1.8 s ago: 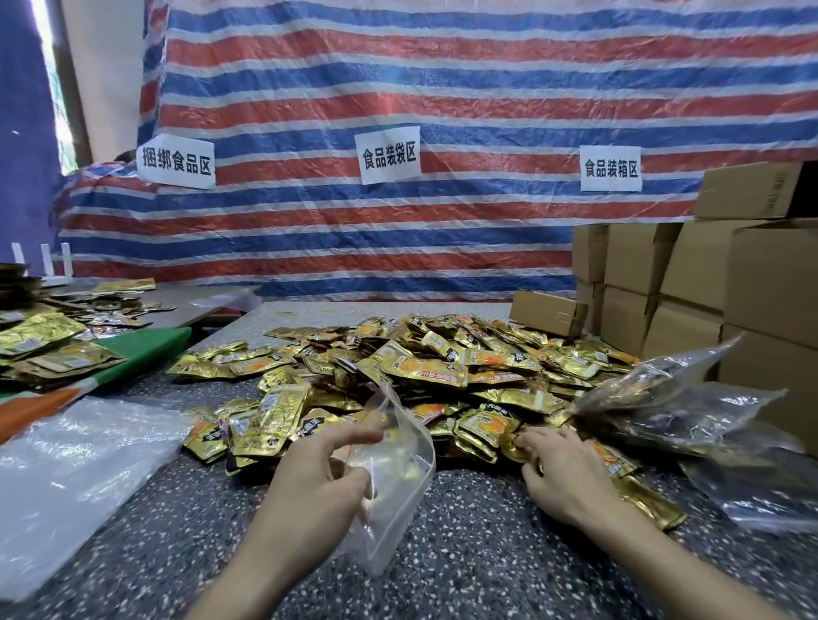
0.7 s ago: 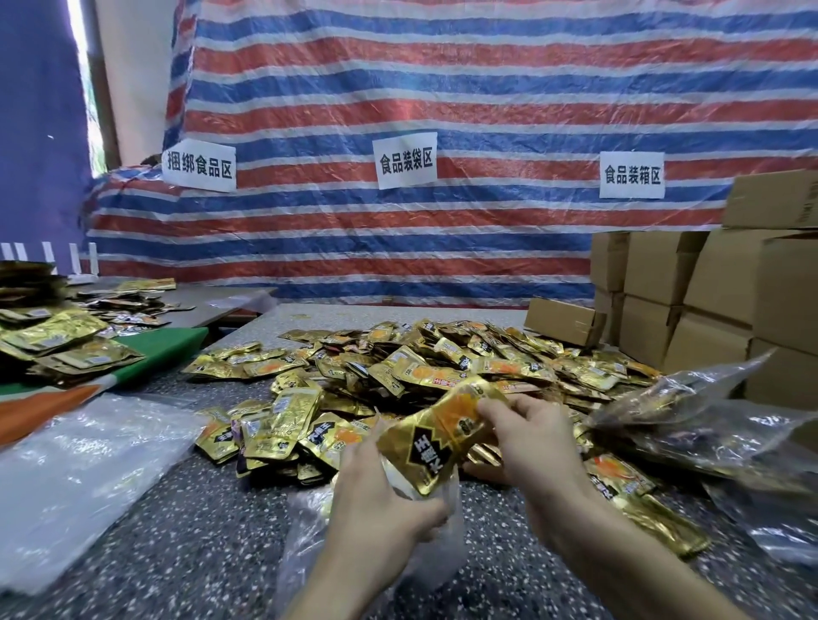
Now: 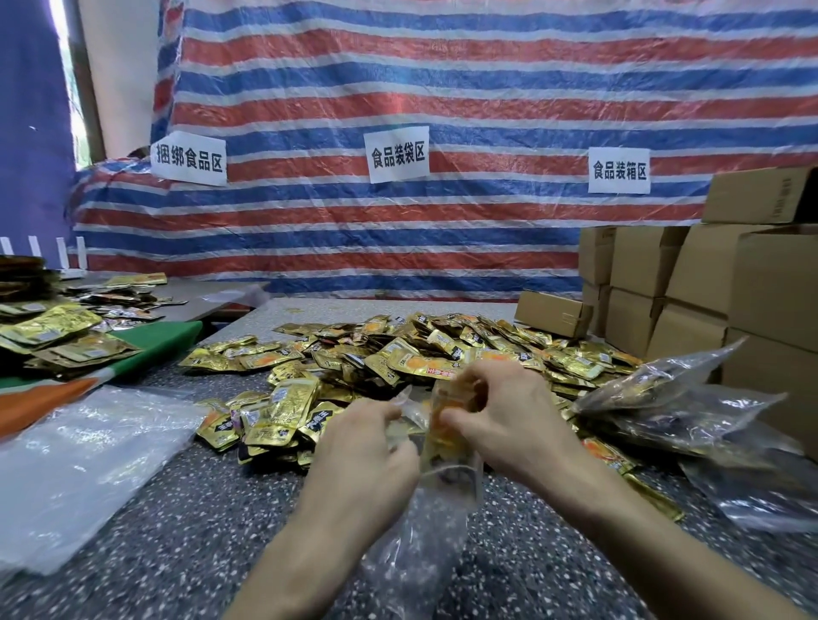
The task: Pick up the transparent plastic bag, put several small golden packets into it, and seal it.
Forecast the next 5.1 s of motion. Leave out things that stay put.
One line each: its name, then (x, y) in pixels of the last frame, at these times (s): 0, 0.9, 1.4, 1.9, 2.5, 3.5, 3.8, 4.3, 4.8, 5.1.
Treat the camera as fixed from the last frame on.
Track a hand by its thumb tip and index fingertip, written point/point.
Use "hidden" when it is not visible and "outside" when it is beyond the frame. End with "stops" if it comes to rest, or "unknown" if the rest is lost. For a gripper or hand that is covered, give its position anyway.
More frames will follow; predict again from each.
transparent plastic bag: (424, 511) (436, 468) (435, 463) (443, 465) (445, 470) (407, 406) (416, 393) (416, 399) (415, 404) (432, 395)
small golden packets: (451, 435) (426, 512) (423, 513) (427, 515) (433, 506) (393, 465) (420, 450) (432, 442) (434, 443) (455, 434)
small golden packets: hidden hidden (519, 405) (517, 309) (451, 345) (424, 378) (425, 385) (408, 393) (406, 404) (417, 407)
left hand: (401, 431)/(422, 431) (388, 383)/(375, 323) (393, 388)/(378, 324) (410, 389)/(389, 323) (415, 371)/(385, 312) (387, 363)/(390, 344) (400, 336)/(392, 335) (386, 353)/(379, 349) (365, 341)/(370, 345) (362, 344)/(370, 342)
right hand: (438, 406)/(445, 400) (530, 463)/(487, 416) (501, 426)/(488, 400) (546, 302)/(535, 310) (466, 336)/(467, 323) (452, 335)/(436, 318) (441, 314)/(433, 314) (449, 334)/(437, 322) (470, 344)/(461, 346) (490, 323)/(477, 327)

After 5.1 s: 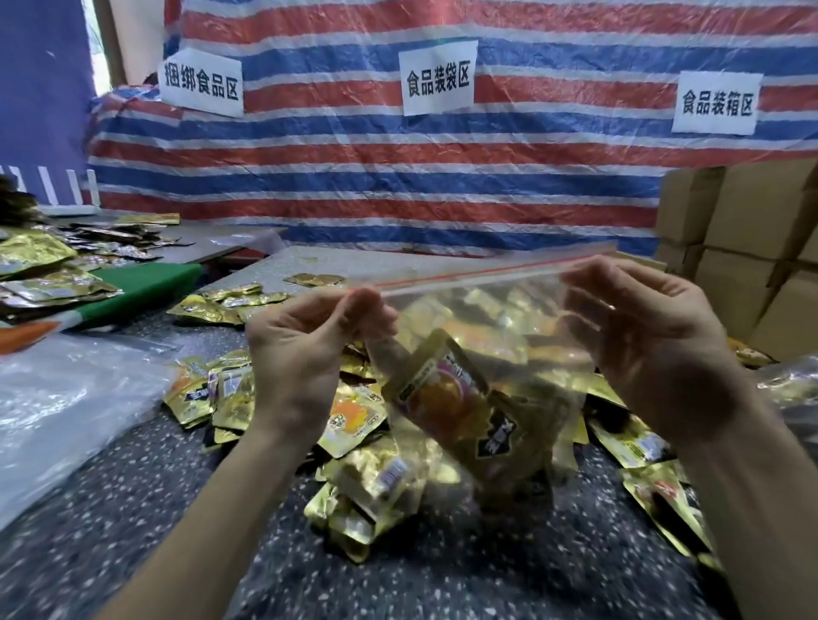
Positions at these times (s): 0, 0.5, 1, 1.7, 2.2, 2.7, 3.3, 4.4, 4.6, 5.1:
transparent plastic bag: (486, 390) (498, 431) (489, 445) (527, 490) hidden (355, 465) (416, 477) (521, 462) (525, 452) (765, 291)
small golden packets: (527, 467) (533, 516) (533, 515) (574, 550) (547, 557) (526, 554) (529, 564) (528, 570) (525, 570) (660, 364)
small golden packets: (458, 409) (459, 437) (454, 436) (496, 468) (474, 468) (453, 467) (454, 462) (446, 460) (441, 449) (685, 283)
left hand: (369, 294)/(383, 293) (389, 304)/(396, 320) (415, 334)/(416, 333) (438, 328)/(445, 309) (418, 309)/(429, 316) (403, 301)/(414, 312) (394, 298)/(404, 305) (376, 295)/(392, 302) (375, 303)/(393, 302) (435, 324)/(450, 320)
right hand: (605, 270)/(574, 276) (570, 295)/(556, 302) (521, 300)/(546, 262) (449, 343)/(454, 334) (421, 325)/(440, 334) (415, 320)/(434, 329) (492, 330)/(496, 327) (573, 337)/(569, 339) (494, 500)/(483, 424) (672, 322)/(668, 335)

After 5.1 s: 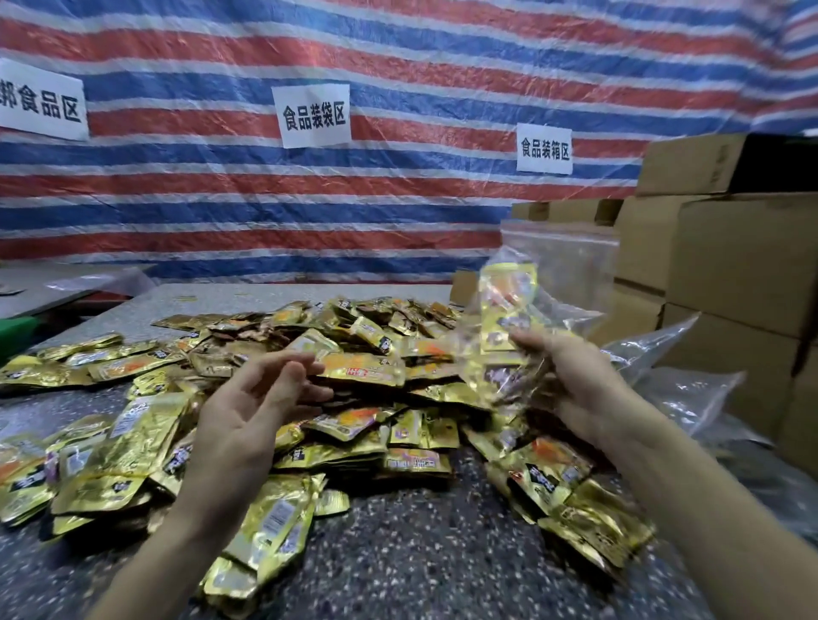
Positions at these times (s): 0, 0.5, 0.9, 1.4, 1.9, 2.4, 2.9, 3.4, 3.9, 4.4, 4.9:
transparent plastic bag: (537, 313) (569, 359) (545, 376) stops
transparent plastic bag: hidden hidden outside outside outside outside (290, 393) (295, 480) (310, 464) (235, 518) (256, 508)
left hand: (295, 367)/(316, 358) (321, 398)/(345, 393) (322, 398)/(341, 392) (223, 378)/(236, 368) outside outside (332, 403)/(330, 407) (345, 424)/(349, 474) (319, 450)/(310, 412) (258, 415)/(238, 460) (260, 407)/(255, 448)
right hand: (501, 336)/(503, 346) (538, 366)/(553, 388) (412, 341)/(423, 339) (357, 425)/(358, 415) (357, 426)/(355, 417) (361, 422)/(358, 418) (394, 377)/(368, 413) (342, 454)/(345, 460) (385, 413)/(386, 433) (387, 397)/(382, 415) (408, 392)/(392, 343)

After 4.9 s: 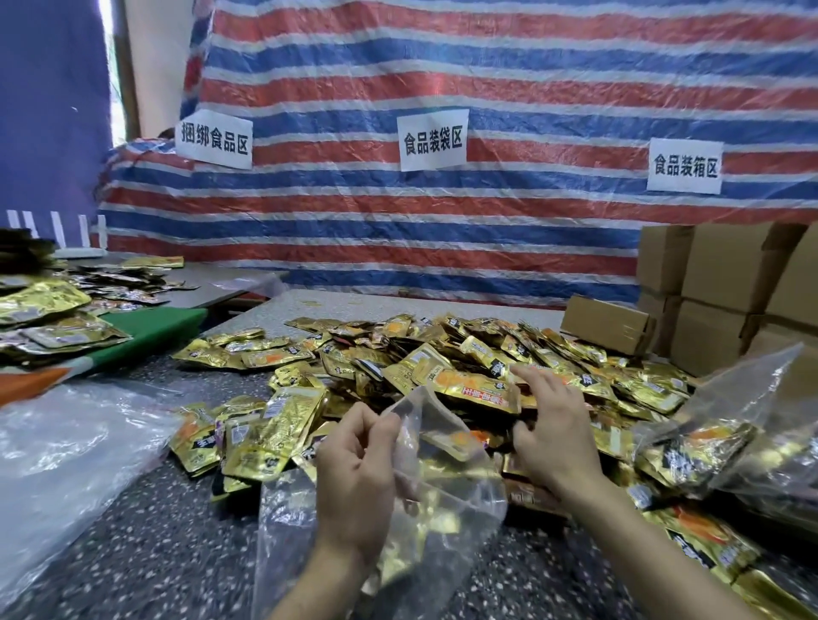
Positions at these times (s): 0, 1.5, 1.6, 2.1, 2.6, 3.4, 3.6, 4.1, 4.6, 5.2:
transparent plastic bag: (409, 511) (380, 532) (383, 530) (433, 484) (443, 504) (577, 500) (616, 507) (667, 500) (673, 498) (766, 551)
small golden packets: (476, 390) (452, 420) (447, 425) (458, 541) (471, 535) (546, 555) (557, 559) (571, 555) (573, 549) (583, 566)
small golden packets: hidden hidden hidden hidden hidden (406, 527) (409, 522) (392, 432) (484, 286) (489, 376)
left hand: (394, 414)/(388, 451) (379, 391)/(400, 426) (371, 387)/(402, 420) (449, 429)/(427, 371) (426, 406)/(428, 423) (447, 571)/(412, 508) (433, 562)/(419, 483) (363, 402)/(382, 406) (408, 260)/(441, 242) (492, 314)/(516, 297)
right hand: (524, 421)/(510, 367) (452, 356)/(473, 408) (448, 365)/(475, 409) (488, 394)/(474, 359) (534, 493)/(502, 450) (600, 401)/(577, 410) (613, 405)/(593, 414) (633, 403)/(609, 405) (604, 401)/(575, 407) (596, 399)/(564, 391)

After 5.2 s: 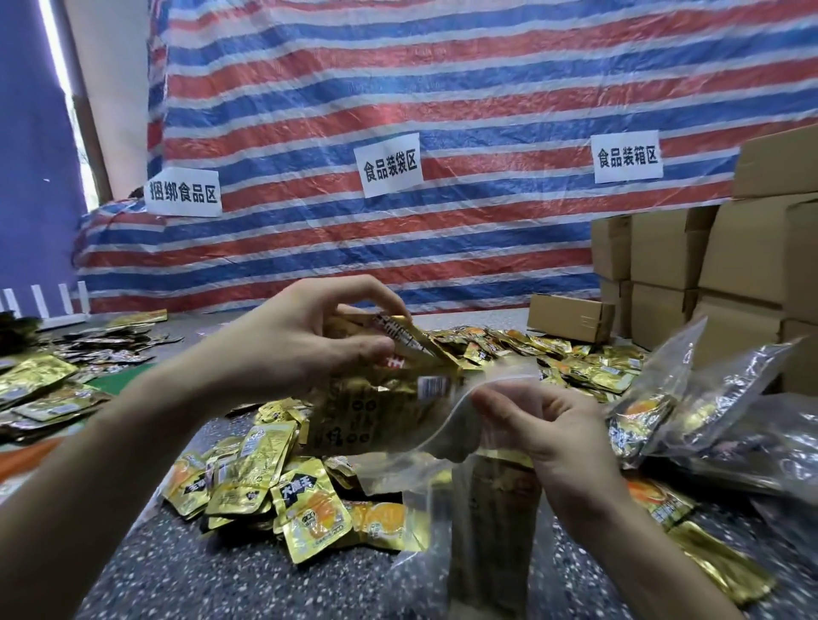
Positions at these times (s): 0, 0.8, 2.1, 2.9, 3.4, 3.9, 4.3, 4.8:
transparent plastic bag: (479, 492) (432, 511) (416, 516) (383, 542) (348, 563) (352, 562) (374, 550) (396, 543)
small golden packets: (492, 537) (469, 580) (455, 576) (444, 586) (430, 592) (428, 593) (433, 602) (444, 598)
small golden packets: (383, 396) (415, 452) (411, 533) (401, 550) (393, 556) stops
left hand: (387, 346)/(412, 327) (411, 285)/(440, 372) (351, 390)/(363, 386) (384, 409)/(387, 397) (377, 407)/(381, 394) (381, 406)/(383, 401) (354, 407)/(354, 398) (353, 404)/(355, 392)
right hand: (483, 400)/(467, 396) (452, 381)/(431, 386) (539, 397)/(527, 399) (423, 405)/(424, 364) (382, 403)/(385, 403) (397, 411)/(412, 414) (465, 411)/(476, 420) (525, 419)/(540, 418)

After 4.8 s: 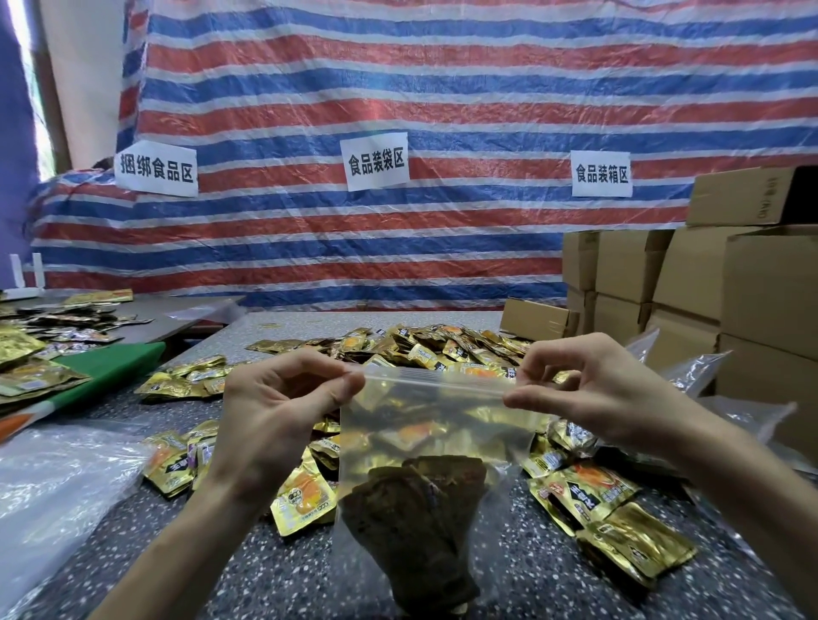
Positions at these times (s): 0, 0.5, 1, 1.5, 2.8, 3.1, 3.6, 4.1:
transparent plastic bag: (422, 486) (447, 488) (493, 470) (610, 385) (571, 400) stops
small golden packets: (437, 550) (450, 553) (491, 548) hidden hidden hidden hidden hidden
small golden packets: (394, 518) (405, 520) (444, 492) hidden hidden hidden hidden hidden
transparent plastic bag: hidden (91, 488) (91, 488) (91, 488) (91, 488) outside (326, 476) (317, 550)
left hand: (361, 385)/(363, 375) (379, 375)/(382, 367) (404, 365)/(411, 355) (451, 414)/(462, 409) (109, 493)/(87, 499) (46, 488)/(58, 494) (350, 504)/(345, 506) (368, 583)/(375, 575)
right hand: (511, 403)/(520, 404) (545, 414)/(554, 434) (496, 484)/(488, 474) (602, 388)/(599, 389) (400, 464)/(417, 514) (399, 463)/(416, 514) (415, 436)/(403, 486) (406, 517)/(408, 525)

